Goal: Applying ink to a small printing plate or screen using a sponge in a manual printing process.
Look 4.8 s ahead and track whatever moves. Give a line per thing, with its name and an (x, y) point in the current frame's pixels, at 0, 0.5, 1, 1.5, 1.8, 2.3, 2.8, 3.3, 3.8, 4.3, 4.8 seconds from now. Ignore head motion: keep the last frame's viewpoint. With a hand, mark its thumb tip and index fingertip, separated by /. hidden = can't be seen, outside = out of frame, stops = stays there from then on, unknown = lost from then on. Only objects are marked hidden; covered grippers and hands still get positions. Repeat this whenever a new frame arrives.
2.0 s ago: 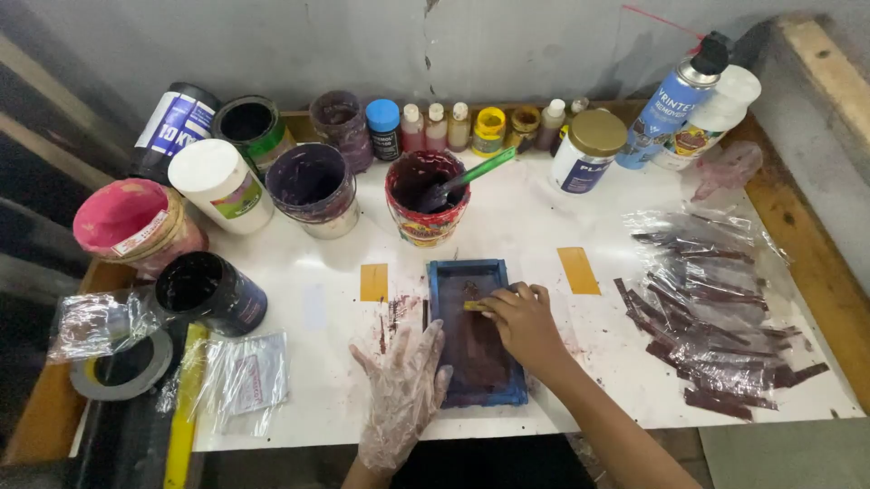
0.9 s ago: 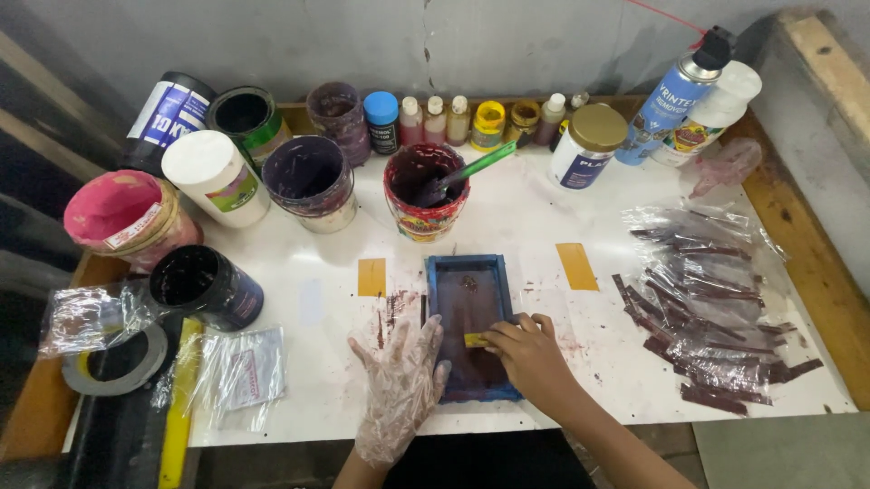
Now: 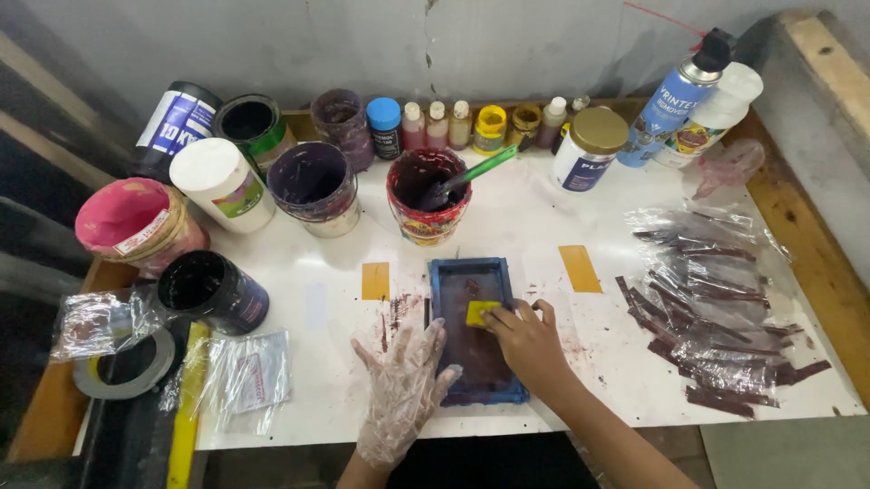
yellow sponge squeegee: (483, 314) (488, 353) (478, 316) (483, 361) (480, 312) (478, 341) (477, 342) (476, 298) (477, 346) (476, 315) (480, 366)
right hand: (500, 334)/(484, 315) (509, 373)/(491, 356) (492, 328)/(482, 317) (504, 375)/(487, 360) (497, 323)/(484, 310) (499, 338)/(482, 344) (502, 352)/(481, 341) (494, 306)/(483, 298) (510, 359)/(480, 345) (509, 325)/(482, 312) (523, 374)/(484, 360)

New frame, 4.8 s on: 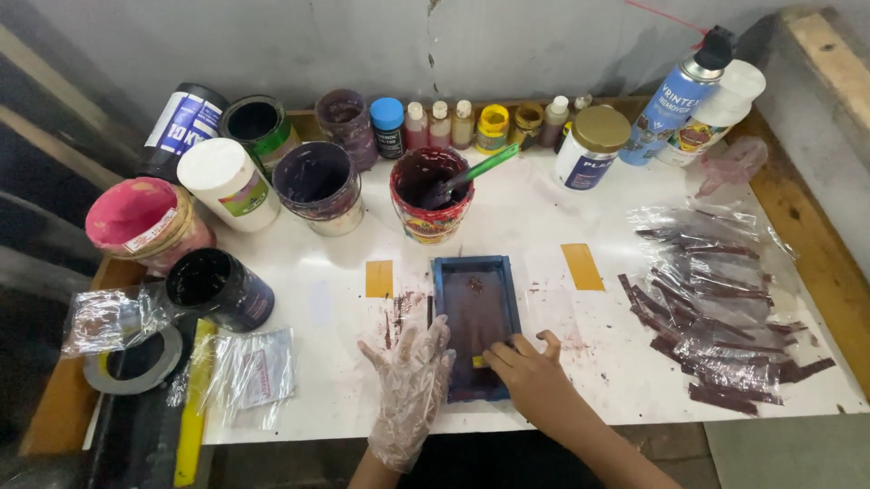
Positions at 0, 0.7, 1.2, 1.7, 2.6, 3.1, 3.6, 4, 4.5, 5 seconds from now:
yellow sponge squeegee: (484, 361) (479, 341) (480, 322) (481, 349) (487, 364) (482, 354) (478, 307) (484, 355) (477, 318) (483, 315)
right hand: (527, 370)/(488, 356) (510, 357)/(482, 343) (513, 329)/(486, 318) (515, 360)/(487, 350) (517, 376)/(492, 367) (518, 363)/(488, 357) (515, 319)/(484, 309) (525, 361)/(487, 350) (519, 329)/(482, 319) (508, 320)/(487, 312)

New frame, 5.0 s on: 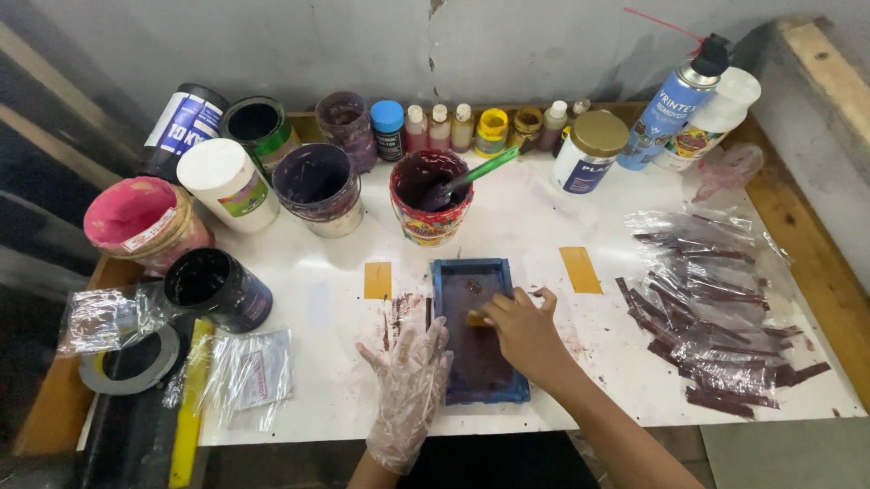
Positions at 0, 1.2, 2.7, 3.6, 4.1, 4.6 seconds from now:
yellow sponge squeegee: (480, 318) (479, 352) (474, 355) (479, 335) (482, 363) (476, 327)
right hand: (505, 322)/(484, 315) (509, 367)/(480, 357) (506, 365)/(479, 356) (509, 336)/(478, 334) (521, 364)/(490, 368) (505, 346)/(477, 333)

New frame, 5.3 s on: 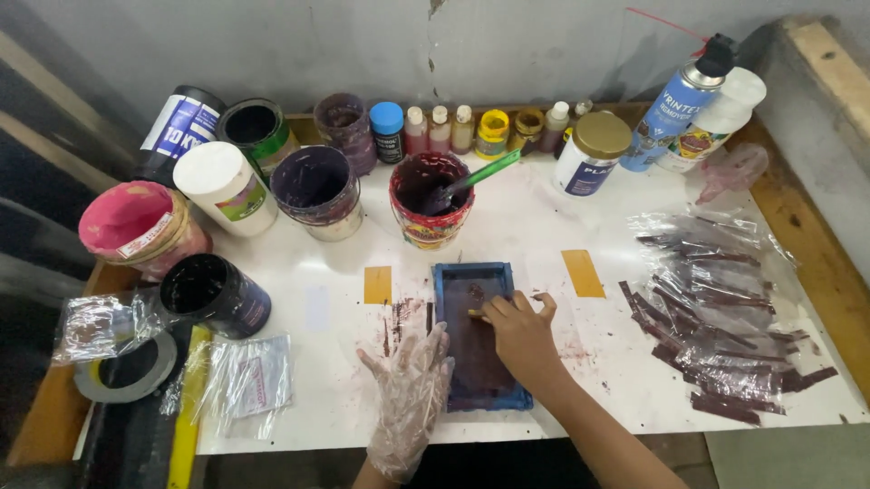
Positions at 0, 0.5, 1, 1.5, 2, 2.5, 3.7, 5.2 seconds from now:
blue-framed printing screen: (481, 337) (481, 337) (481, 337) (481, 337) (483, 334) (533, 317) (615, 326) (606, 329)
yellow sponge squeegee: (478, 312) (488, 365) (497, 378) (500, 385) (500, 385) (553, 375) (629, 390) (621, 391)
left hand: (450, 365)/(447, 330) (449, 362)/(449, 333) (454, 372)/(437, 332) (432, 381)/(422, 346) (442, 377)/(431, 341) (435, 381)/(425, 346) (472, 350)/(465, 316) (445, 385)/(415, 322)
right hand: (505, 319)/(485, 311) (506, 364)/(490, 363) (507, 403)/(504, 378) (528, 369)/(537, 348) (516, 353)/(524, 334) (567, 339)/(575, 326) (656, 359)/(660, 352) (646, 360)/(656, 345)

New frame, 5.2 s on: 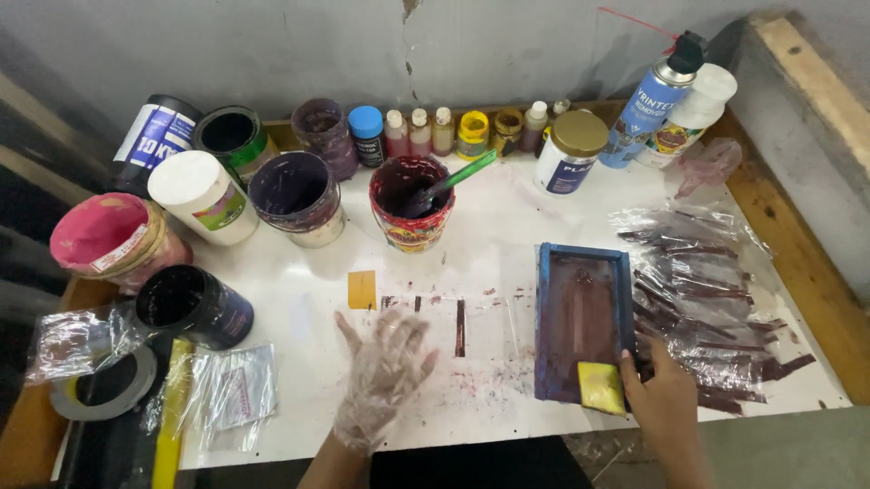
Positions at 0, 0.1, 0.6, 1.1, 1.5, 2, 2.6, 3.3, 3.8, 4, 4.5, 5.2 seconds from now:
blue-framed printing screen: (585, 326) (585, 325) (579, 326) (581, 327) (561, 330) (520, 330) (488, 325) stops
yellow sponge squeegee: (601, 387) (601, 387) (596, 386) (597, 386) (581, 388) (545, 386) (511, 375) (512, 371) (512, 373) (510, 365) (488, 283) (489, 317)
clear plastic sheet with dark printed stripes: (453, 327) (453, 327) (451, 326) (442, 326) (425, 331) stops
left hand: (429, 388)/(397, 326) (420, 341)/(417, 311) (401, 301)/(390, 302) (366, 298)/(378, 303) (345, 320)/(363, 299) (382, 347)/(382, 326) (464, 357)/(444, 339) (488, 385)/(456, 341) stops
right hand: (624, 355)/(634, 340) (625, 354)/(636, 336) (620, 354)/(629, 338) (621, 353)/(628, 340) (602, 354)/(608, 338) (561, 350)/(567, 331) (519, 342)/(529, 324) (520, 362)/(532, 331) (520, 403)/(513, 374) (522, 384)/(516, 362) (511, 292)/(497, 282) (514, 320)/(496, 317)

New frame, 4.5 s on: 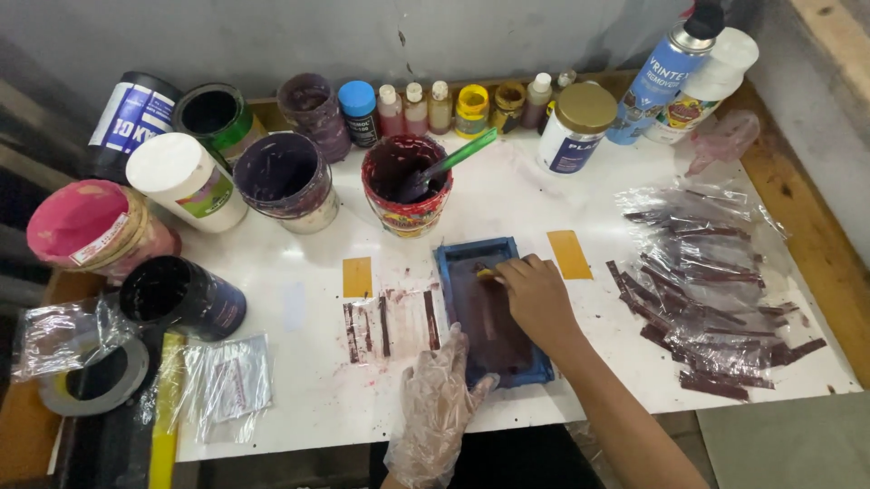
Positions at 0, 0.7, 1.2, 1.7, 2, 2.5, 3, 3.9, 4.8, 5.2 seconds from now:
yellow sponge squeegee: (488, 273) (488, 308) (488, 280) (489, 320) (493, 316) (482, 281) (494, 339) (494, 328) (495, 281) (491, 305)
right hand: (512, 281)/(498, 271) (515, 310)/(496, 307) (508, 285)/(496, 277) (520, 327)/(495, 322) (523, 319)/(496, 313) (505, 281)/(489, 276) (526, 342)/(499, 335) (515, 345)/(496, 330) (514, 282)/(499, 274) (523, 306)/(497, 303)

